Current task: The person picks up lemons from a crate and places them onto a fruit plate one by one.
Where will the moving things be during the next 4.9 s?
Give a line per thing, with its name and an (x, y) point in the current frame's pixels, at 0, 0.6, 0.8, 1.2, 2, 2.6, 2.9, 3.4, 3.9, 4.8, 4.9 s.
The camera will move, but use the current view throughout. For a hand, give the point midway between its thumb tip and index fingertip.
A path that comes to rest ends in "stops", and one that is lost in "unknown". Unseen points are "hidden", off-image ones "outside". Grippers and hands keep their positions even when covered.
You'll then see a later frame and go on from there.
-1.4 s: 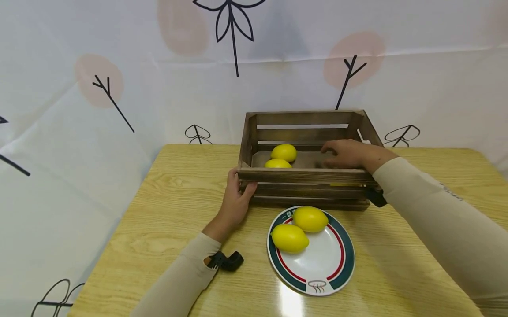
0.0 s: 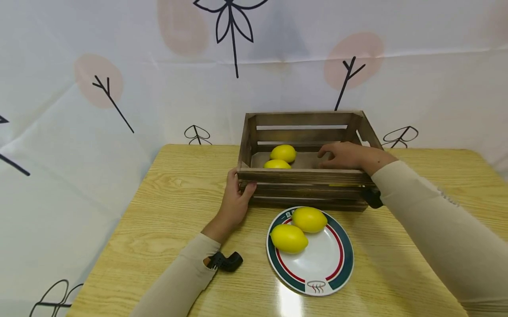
yellow lemon: hidden hidden hidden hidden hidden (321, 167) (317, 160) (315, 150) (315, 145) (320, 136) (320, 144)
right hand: (326, 162) (329, 165) (330, 164) (332, 166) (337, 168) (326, 169) (319, 162) (316, 151) (316, 144) (322, 137) (322, 144)

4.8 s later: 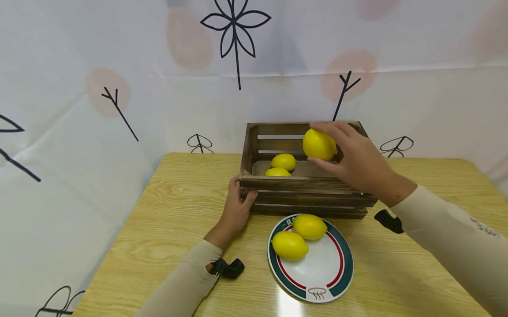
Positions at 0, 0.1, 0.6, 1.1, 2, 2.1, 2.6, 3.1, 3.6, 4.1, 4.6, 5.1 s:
yellow lemon: (319, 144) (318, 152) (314, 184) (308, 209) (303, 225) (303, 225) (306, 230) (307, 237) (308, 246) (306, 244) stops
right hand: (320, 145) (320, 153) (315, 184) (310, 210) (302, 226) (302, 226) (303, 229) (303, 240) (303, 249) (304, 247) (304, 241) (310, 215)

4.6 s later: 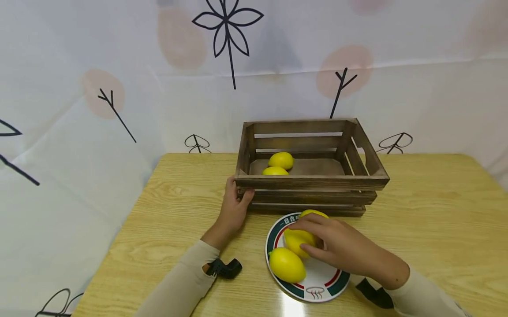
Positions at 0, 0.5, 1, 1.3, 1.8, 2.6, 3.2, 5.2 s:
right hand: (301, 241) (305, 215) (299, 180) (297, 162) (291, 145) (286, 153) (282, 174) unknown

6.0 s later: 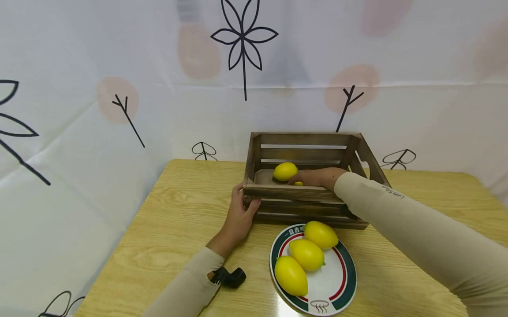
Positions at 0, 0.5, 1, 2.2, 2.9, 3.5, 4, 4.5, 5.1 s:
yellow lemon: hidden (295, 177) (291, 168) (303, 183) (313, 211) (309, 222) (307, 227) stops

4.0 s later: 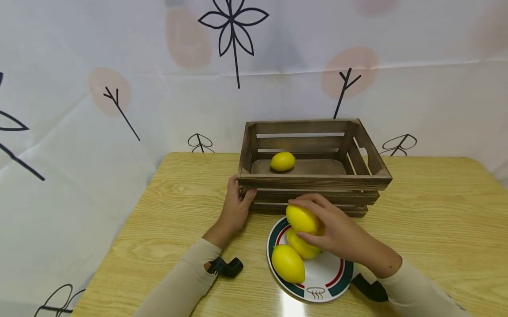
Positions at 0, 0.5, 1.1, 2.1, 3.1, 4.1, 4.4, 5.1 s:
yellow lemon: (303, 218) (302, 221) (302, 220) (298, 230) stops
right hand: (301, 220) (300, 222) (299, 220) (295, 230) (295, 230) (298, 225) (306, 216) (304, 156)

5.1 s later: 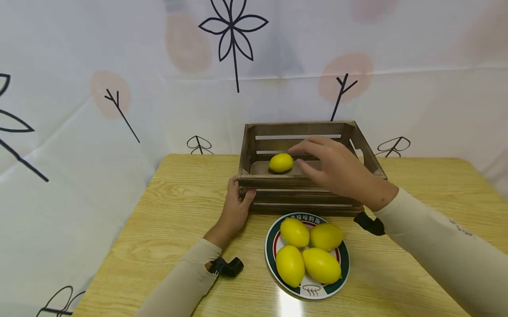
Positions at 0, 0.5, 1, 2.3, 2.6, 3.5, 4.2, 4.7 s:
right hand: (302, 158) (290, 145) (284, 149) (284, 167) stops

